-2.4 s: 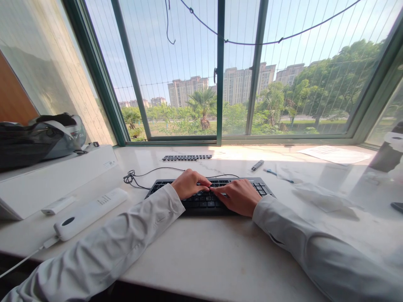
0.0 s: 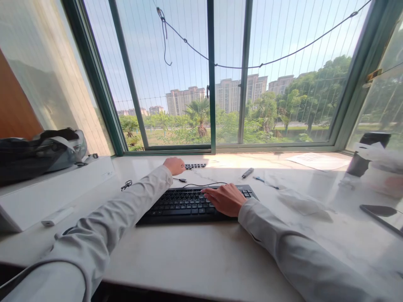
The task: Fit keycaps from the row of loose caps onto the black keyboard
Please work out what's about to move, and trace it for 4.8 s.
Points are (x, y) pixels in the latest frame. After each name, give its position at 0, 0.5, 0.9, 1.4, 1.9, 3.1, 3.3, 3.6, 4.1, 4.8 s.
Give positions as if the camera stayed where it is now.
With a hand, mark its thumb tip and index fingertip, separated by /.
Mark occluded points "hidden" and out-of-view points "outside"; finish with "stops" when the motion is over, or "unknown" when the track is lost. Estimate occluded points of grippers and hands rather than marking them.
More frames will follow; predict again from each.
black keycap: hidden hidden (193, 167) (203, 186) (201, 187) (197, 196) stops
left hand: (184, 169)/(184, 168) (191, 170)/(190, 169) (192, 168)/(191, 169) (201, 191)/(199, 191) (198, 191)/(201, 184) (196, 196)/(199, 195) stops
right hand: (206, 195)/(205, 193) (208, 194)/(208, 191) (208, 193)/(213, 195) (204, 189)/(206, 187) (203, 190)/(205, 187) (202, 199)/(203, 192) (202, 199)/(202, 193) (202, 199)/(202, 193) (202, 199)/(202, 193) (202, 201)/(200, 197)

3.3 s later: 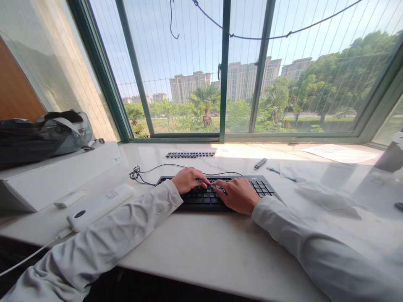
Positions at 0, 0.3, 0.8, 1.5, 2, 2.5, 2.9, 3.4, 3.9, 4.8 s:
black keycap: hidden hidden hidden hidden hidden hidden hidden hidden (200, 156) (209, 181)
left hand: (207, 186)/(209, 185) (208, 186)/(210, 184) (208, 187)/(210, 184) (207, 187)/(210, 184) (198, 187)/(207, 188) (194, 178)/(203, 177) (185, 162)/(188, 161) (197, 158)/(196, 157) (200, 156)/(198, 158) (208, 184)/(210, 177)

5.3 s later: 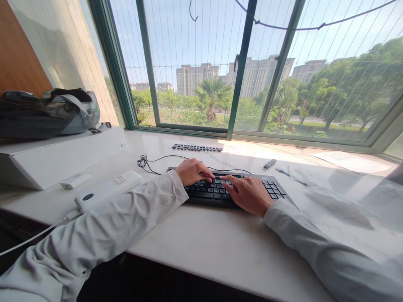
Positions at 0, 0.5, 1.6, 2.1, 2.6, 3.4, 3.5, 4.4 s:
left hand: (212, 179)/(214, 177) (212, 179)/(214, 178) (202, 181)/(214, 182) (205, 180)/(215, 182) (199, 166)/(205, 167) (192, 161)/(198, 162) (190, 158)/(195, 159) (203, 150)/(200, 151)
right hand: (225, 184)/(222, 177) (222, 187)/(217, 183) (222, 187)/(215, 183) (222, 186)/(218, 186) (221, 185)/(217, 183) (237, 183)/(228, 184) (237, 182)/(228, 181) (235, 181)/(229, 180)

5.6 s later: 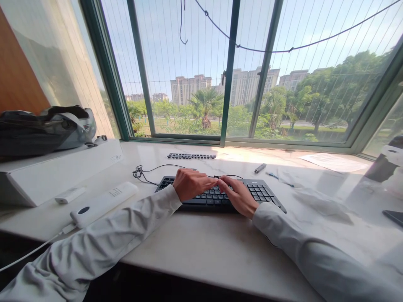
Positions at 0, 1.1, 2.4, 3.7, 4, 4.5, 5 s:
black keycap: (217, 178) (215, 181) (200, 186) (202, 186) (201, 187) stops
left hand: (216, 183)/(215, 182) (214, 186)/(216, 181) (200, 190)/(203, 183) (200, 188)/(202, 185) (201, 189)/(202, 184) (201, 189)/(202, 186) (201, 187)/(191, 193)
right hand: (220, 181)/(221, 191) (217, 184)/(218, 192) (216, 189)/(217, 192) (214, 191)/(215, 194) (211, 195)/(207, 190) (208, 197)/(201, 190) (207, 195)/(202, 192)

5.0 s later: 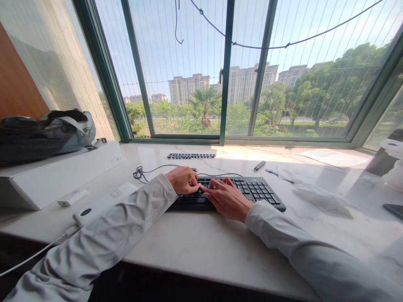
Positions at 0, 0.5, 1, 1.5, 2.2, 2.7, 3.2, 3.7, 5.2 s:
left hand: (201, 187)/(191, 192) (202, 186)/(191, 191) (201, 187)/(193, 190) (198, 179)/(194, 183) (196, 176)/(193, 180) (196, 176)/(193, 180) (196, 176)/(192, 180) (194, 173)/(190, 176) (196, 156)/(193, 158)
right hand: (206, 194)/(202, 191) (206, 193)/(204, 193) (206, 194)/(204, 192) (204, 196)/(200, 184) (206, 193)/(206, 186) (209, 190)/(207, 184) (204, 194)/(202, 185) (207, 194)/(204, 188) (213, 188)/(216, 188)

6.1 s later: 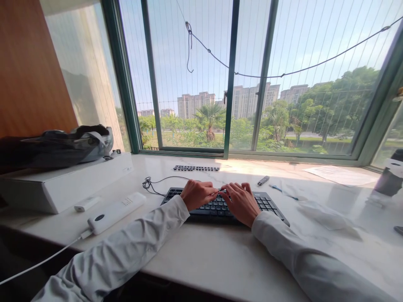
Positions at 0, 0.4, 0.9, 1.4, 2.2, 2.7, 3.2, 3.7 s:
black keycap: (220, 190) (220, 189) (218, 189) (202, 194) (201, 197) stops
left hand: (218, 194)/(217, 194) (218, 193)/(219, 189) (217, 194)/(221, 185) (201, 195)/(204, 192) (199, 200)/(201, 196) stops
right hand: (222, 192)/(222, 191) (222, 192)/(220, 190) (222, 192)/(219, 188) (220, 195)/(217, 191) (218, 197)/(216, 194) (218, 197)/(216, 193) (218, 198)/(215, 193) (217, 200)/(213, 198)

